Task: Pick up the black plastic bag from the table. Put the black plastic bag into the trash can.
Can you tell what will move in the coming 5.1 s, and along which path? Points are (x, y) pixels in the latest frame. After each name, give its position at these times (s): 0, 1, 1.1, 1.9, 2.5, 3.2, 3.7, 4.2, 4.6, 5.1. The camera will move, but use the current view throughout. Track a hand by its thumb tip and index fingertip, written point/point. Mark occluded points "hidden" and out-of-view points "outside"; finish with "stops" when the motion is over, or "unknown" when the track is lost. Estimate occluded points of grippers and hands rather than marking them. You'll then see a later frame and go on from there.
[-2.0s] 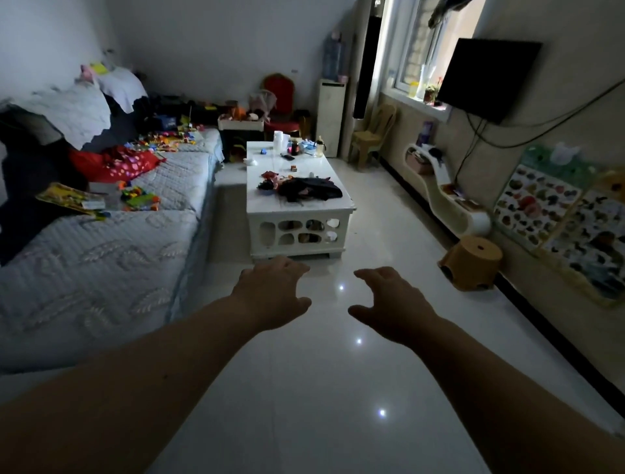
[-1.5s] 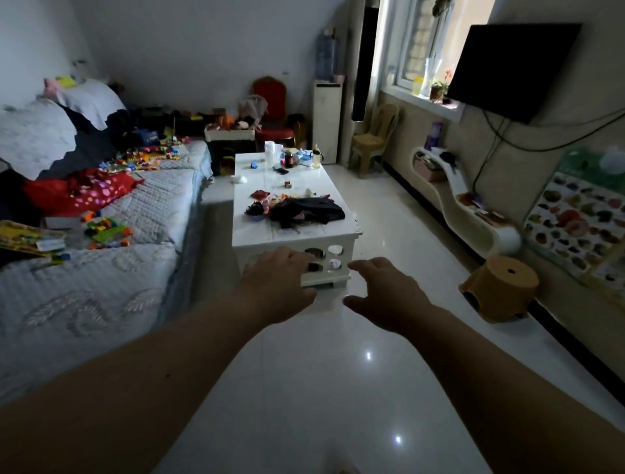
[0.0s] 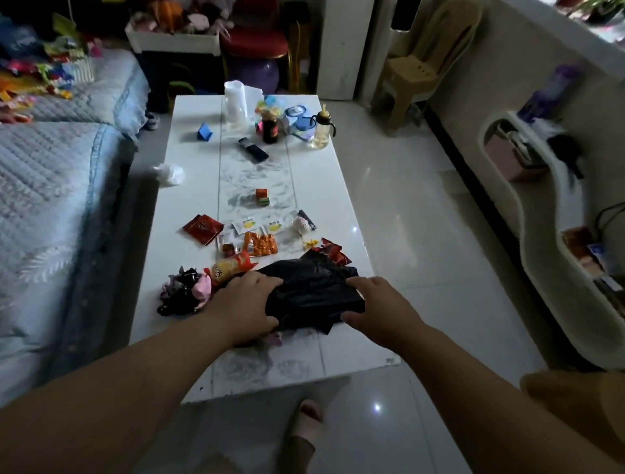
black plastic bag: (311, 290) (311, 292) (310, 288) (585, 266) outside hidden hidden hidden hidden hidden
black plastic bag: (281, 313) (270, 318) (269, 313) (419, 290) outside hidden hidden hidden hidden outside
left hand: (277, 319)/(281, 274) (287, 284)/(290, 271) (288, 283)/(291, 272) (500, 303)/(542, 251) outside unknown
right hand: (339, 314)/(347, 276) (355, 297)/(351, 298) (356, 290)/(353, 290) outside unknown

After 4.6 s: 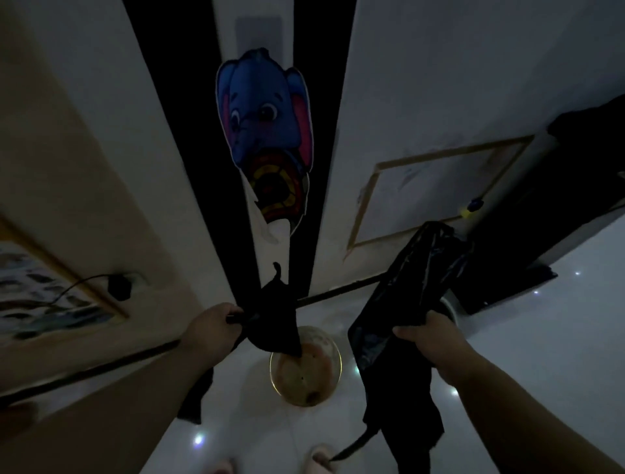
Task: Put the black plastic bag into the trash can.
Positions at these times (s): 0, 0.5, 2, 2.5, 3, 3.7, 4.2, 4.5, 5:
black plastic bag: (402, 337) (354, 314) (314, 293) (371, 239) (415, 214) (429, 273) (391, 285) (388, 281) (371, 266)
black plastic bag: (256, 327) (231, 324) (224, 325) stops
left hand: (238, 320)/(241, 318) (217, 341)/(217, 340) (283, 256)/(287, 269) (292, 215)/(292, 217) (388, 246)/(385, 238) (392, 241)/(388, 250) (382, 235)/(371, 253) (379, 223)/(373, 244) (364, 222)/(355, 232)
right hand: (391, 329)/(397, 317) (350, 328)/(353, 324) (344, 265)/(338, 252) (470, 205)/(459, 209) (451, 166)/(437, 171) (425, 216)/(429, 203) (438, 239)/(438, 240) (431, 221)/(429, 245) (396, 240)/(374, 240)

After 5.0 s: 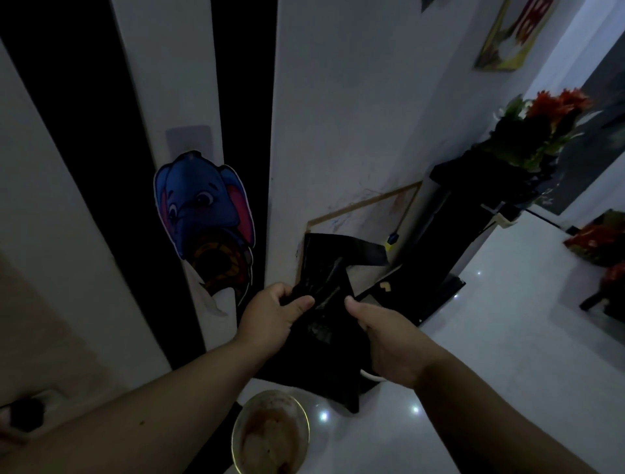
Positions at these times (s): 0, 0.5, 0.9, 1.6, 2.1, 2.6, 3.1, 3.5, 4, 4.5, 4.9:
black plastic bag: (324, 332) (333, 344) (323, 354) (338, 405) (354, 389) (334, 352) (332, 358) (337, 366) (330, 372) (283, 388) (263, 378)
left hand: (310, 293)/(304, 302) (307, 296)/(301, 310) (305, 298)/(297, 310) (368, 331)/(355, 326) (326, 317)/(331, 325) (290, 324)/(287, 325) (279, 348)/(259, 321) (301, 319)/(299, 332) (242, 354)/(246, 355) (200, 368)/(205, 378) (186, 337)/(193, 332)
right hand: (341, 307)/(323, 309) (355, 313)/(345, 308) (368, 322)/(357, 311) (351, 316)/(345, 317) (356, 328)/(360, 331) (412, 334)/(400, 327) (399, 298)/(386, 305) (378, 327)/(364, 320) (429, 347)/(426, 324) (386, 366)/(381, 357) (390, 361)/(384, 354)

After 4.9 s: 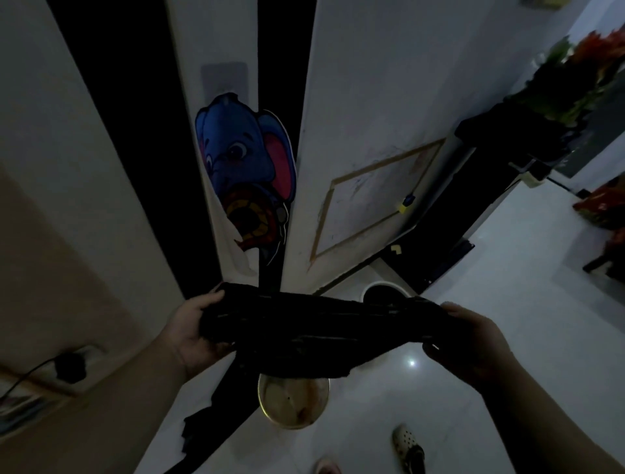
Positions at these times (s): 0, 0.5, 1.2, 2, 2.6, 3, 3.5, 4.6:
black plastic bag: (312, 332) (336, 347) (340, 370) (336, 368) (308, 387) (293, 382) (298, 371) (291, 385)
left hand: (230, 294)/(239, 289) (266, 338)/(266, 344) (258, 337)/(257, 341) (261, 355)/(274, 327) (269, 388)/(271, 344) (269, 390)/(272, 356) (274, 387)/(274, 351) (284, 394)/(289, 388)
right hand: (437, 316)/(433, 309) (408, 346)/(412, 311) (411, 341)/(416, 340) (399, 356)/(401, 333) (336, 389)/(333, 360) (309, 380)/(309, 361) (314, 373)/(316, 361) (298, 388)/(299, 383)

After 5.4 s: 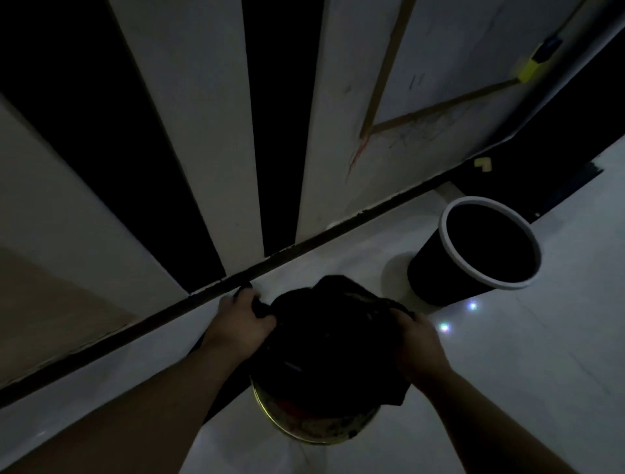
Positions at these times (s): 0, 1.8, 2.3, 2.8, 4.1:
black plastic bag: (327, 347) (347, 322) (348, 339) (358, 344) (354, 325)
clear gold-rimmed trash can: (314, 406) (348, 355) (346, 357) (346, 357) (348, 344)
left hand: (271, 316)/(261, 297) (285, 276)/(279, 280) (300, 284)/(299, 271) (315, 392)/(322, 370) (300, 295)/(311, 302)

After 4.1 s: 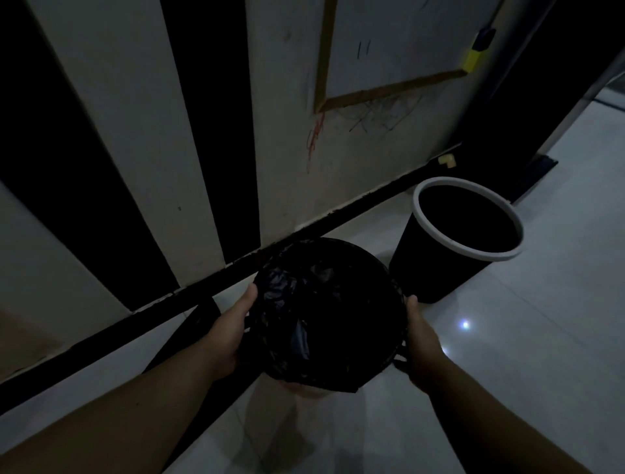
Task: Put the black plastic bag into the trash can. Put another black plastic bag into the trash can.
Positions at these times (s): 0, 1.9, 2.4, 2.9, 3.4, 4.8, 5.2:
black plastic bag: (327, 313) (302, 235) stops
black plastic bag: (210, 381) (252, 368) hidden hidden hidden hidden hidden
clear gold-rimmed trash can: (324, 342) (302, 270) stops
left hand: (258, 283)/(277, 297) (242, 358)/(263, 340) outside/(445, 6) unknown
right hand: (411, 294)/(390, 306) (336, 285)/(343, 269) (577, 144)/(531, 138) unknown

